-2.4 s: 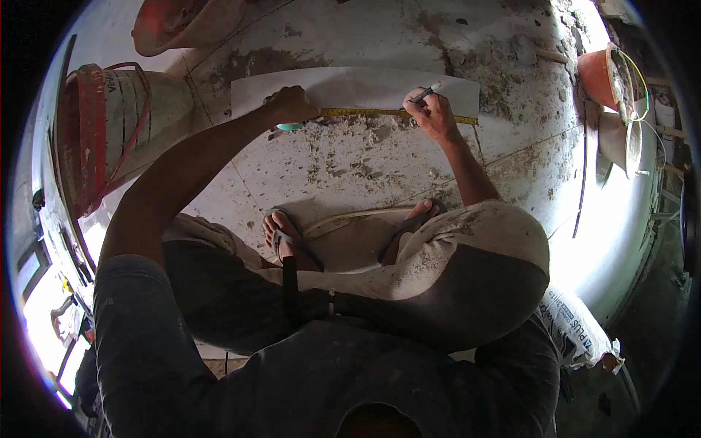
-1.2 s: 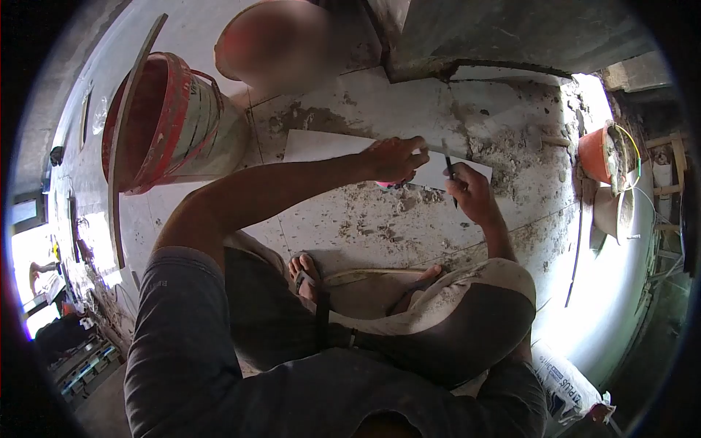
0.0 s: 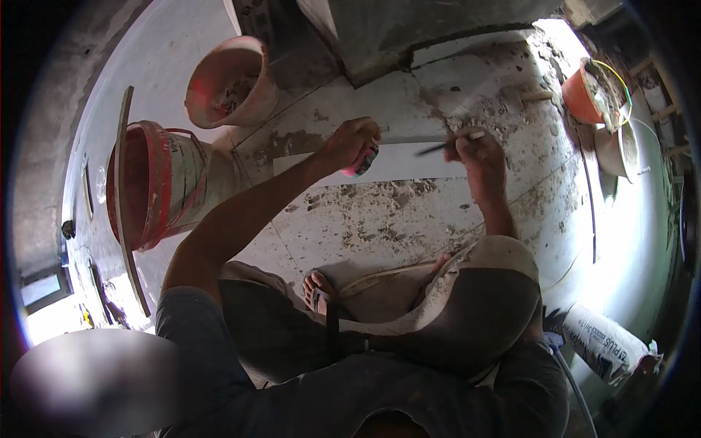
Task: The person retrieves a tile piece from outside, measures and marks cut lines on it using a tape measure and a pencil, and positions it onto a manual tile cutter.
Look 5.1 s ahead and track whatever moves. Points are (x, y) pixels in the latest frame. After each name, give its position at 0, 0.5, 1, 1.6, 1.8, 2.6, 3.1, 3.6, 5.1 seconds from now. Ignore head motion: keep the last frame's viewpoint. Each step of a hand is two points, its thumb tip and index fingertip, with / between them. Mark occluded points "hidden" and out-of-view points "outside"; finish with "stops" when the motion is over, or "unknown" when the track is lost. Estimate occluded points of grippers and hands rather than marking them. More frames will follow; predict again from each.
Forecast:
pink and green tape measure: (361, 161) (372, 171) (363, 174) (338, 150) (339, 153) hidden hidden hidden hidden
black marker pen with white end: (447, 145) (429, 139) (409, 151) (652, 337) hidden hidden hidden hidden hidden
left hand: (379, 127)/(377, 138) (394, 147)/(393, 151) (386, 135)/(382, 150) (354, 126)/(350, 140) (352, 128)/(350, 142) (236, 66)/(236, 58) (379, 160)/(376, 138) (383, 165)/(381, 138) unknown
right hand: (461, 140)/(457, 139) (451, 140)/(448, 132) (429, 155)/(428, 160) (615, 368)/(637, 375) (605, 381)/(618, 384) (456, 162)/(460, 149) (460, 175)/(464, 129) (583, 254)/(605, 234) unknown

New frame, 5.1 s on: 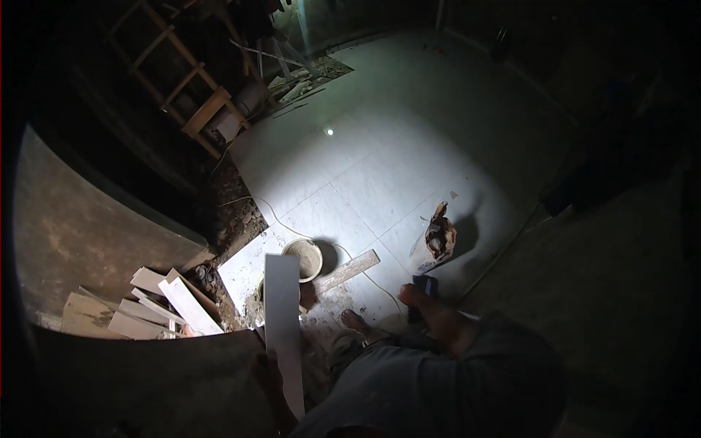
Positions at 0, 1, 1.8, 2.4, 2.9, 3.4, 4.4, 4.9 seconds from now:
long white tile strip: (284, 342) (423, 48) (452, 21) (462, 15) (462, 7) (465, 4) outside outside
left hand: (273, 354)/(270, 359) (404, 69)/(401, 72) (447, 31)/(445, 34) (458, 22)/(457, 25) (458, 14)/(457, 16) (460, 11)/(459, 13) (438, 5)/(438, 6) (437, 5)/(437, 6)
right hand: (396, 295)/(402, 294) (445, 75)/(424, 72) (487, 104)/(486, 110) (502, 40)/(503, 44) (499, 58)/(499, 62) (504, 37)/(505, 39) (462, 9)/(463, 12) outside

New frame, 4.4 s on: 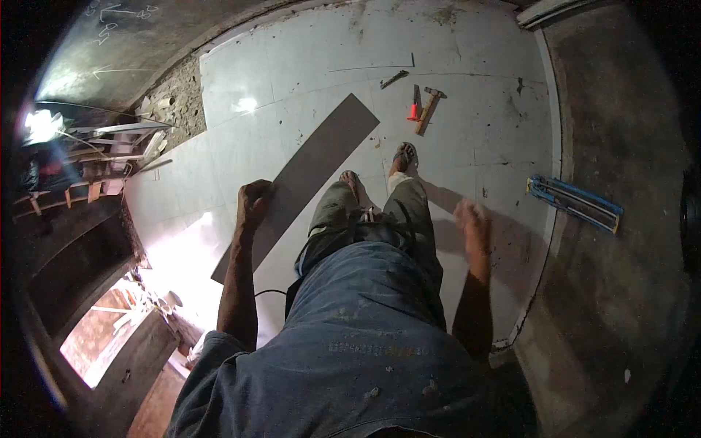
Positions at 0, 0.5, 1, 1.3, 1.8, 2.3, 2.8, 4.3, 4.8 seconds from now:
long white tile strip: (289, 188) (314, 149) (276, 144) (265, 135) (290, 83) (327, 77) (344, 77) (366, 72) (365, 72)
black marker pen with white end: hidden hidden hidden hidden hidden (399, 72) (391, 82) (411, 75) (413, 72)
left hand: (274, 187)/(274, 190) (291, 157)/(291, 164) (267, 145)/(273, 153) (259, 134)/(263, 141) (278, 86)/(277, 94) (314, 78)/(312, 81) (328, 77)/(328, 79) (362, 66)/(360, 57) (326, 77)/(315, 72)

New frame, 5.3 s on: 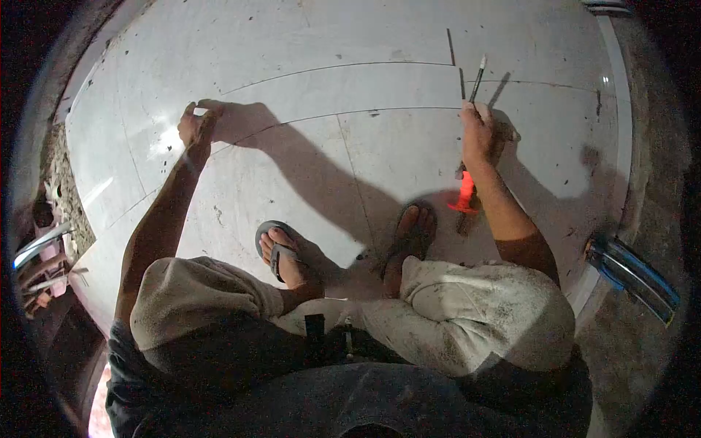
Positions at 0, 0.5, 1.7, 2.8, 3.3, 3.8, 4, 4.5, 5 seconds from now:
long white tile strip: (332, 90) (337, 90) (338, 89) (314, 94) stops
black marker pen with white end: (478, 84) (476, 84) (473, 82) (438, 56) (370, 118) (400, 113) (398, 98) (394, 52) (390, 52)
small white pen cap: hidden hidden hidden hidden hidden hidden (363, 120) (322, 140) (319, 134)
left hand: (215, 110)/(196, 107) (207, 107)/(204, 111) (201, 108)/(197, 113) (323, 114)/(324, 101) (325, 120)/(319, 112) (353, 140)/(354, 138) (358, 140)/(356, 144) (317, 148)/(321, 162) (314, 141)/(318, 152)
right hand: (466, 105)/(467, 112) (468, 106)/(467, 113) (467, 107)/(465, 115) (446, 86)/(447, 86) (399, 129)/(403, 124) (377, 120)/(374, 130) (384, 96)/(382, 110) (370, 61)/(373, 61) (367, 64)/(372, 65)

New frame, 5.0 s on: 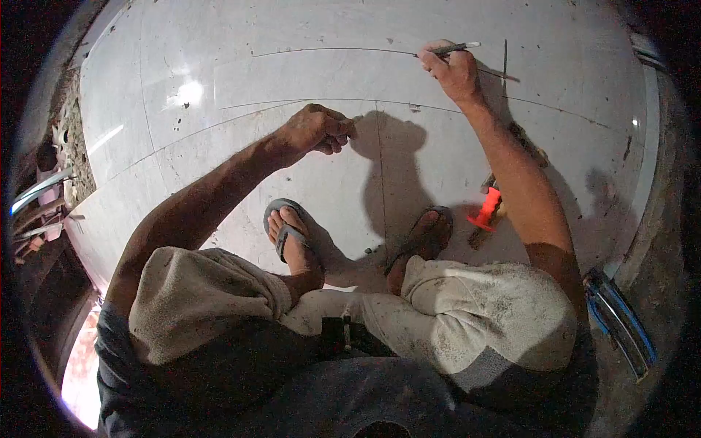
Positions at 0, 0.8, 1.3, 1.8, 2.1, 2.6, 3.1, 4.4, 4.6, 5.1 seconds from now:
long white tile strip: (357, 73) (357, 73) (357, 73) (357, 73) (357, 73) (357, 73) (357, 73) (373, 25) outside outside
black marker pen with white end: (449, 48) (450, 50) (450, 49) (463, 55) (430, 88) (416, 113) (396, 126) (547, 49) (535, 6) (522, 10)
small white pen cap: (357, 119) (355, 116) (357, 115) (363, 103) (379, 91) (379, 94) hidden hidden hidden hidden
left hand: (350, 127)/(352, 138) (351, 124)/(354, 132) (352, 120)/(356, 130) (358, 112)/(360, 119) (368, 101)/(372, 103) (356, 100)/(367, 93) (362, 125)/(366, 122) (195, 41)/(211, 47) outside outside
right hand: (422, 55)/(425, 57) (421, 51)/(425, 52) (421, 51)/(425, 51) (433, 54)/(431, 56) (417, 102)/(429, 102) (425, 128)/(433, 112) (416, 140)/(427, 131) (535, 60)/(534, 67) (527, 20)/(522, 20) (511, 20)/(508, 21)

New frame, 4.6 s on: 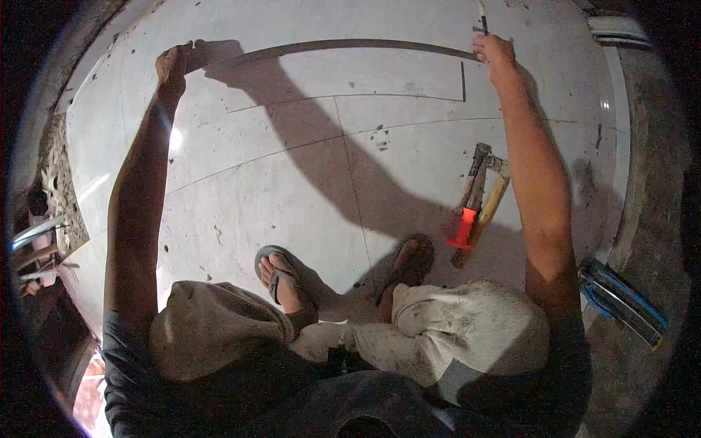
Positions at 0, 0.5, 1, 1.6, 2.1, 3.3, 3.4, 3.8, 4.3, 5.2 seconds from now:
long white tile strip: (329, 22) (333, 25) (335, 26) (334, 29) (343, 28) (342, 29) (340, 30) (338, 29) (327, 31) (327, 31)
black marker pen with white end: (483, 22) (471, 28) (472, 35) (472, 38) (478, 45) (466, 47) (466, 47) (469, 46) (451, 42) (408, 45)
left hand: (181, 48)/(190, 49) (193, 42)/(200, 45) (194, 49)/(198, 51) (192, 58)/(198, 60) (196, 61)/(199, 57) (216, 61)/(210, 66) (217, 61)/(211, 65) (213, 62)/(206, 63) (317, 57)/(324, 33) (316, 60)/(325, 33)
right hand: (477, 38)/(473, 39) (462, 41)/(460, 42) (465, 46)/(460, 46) (465, 46)/(460, 47) (468, 49)/(462, 48) (459, 60)/(465, 67) (458, 61)/(464, 68) (459, 57)/(462, 63) (443, 31)/(430, 45) (382, 49)/(385, 48)

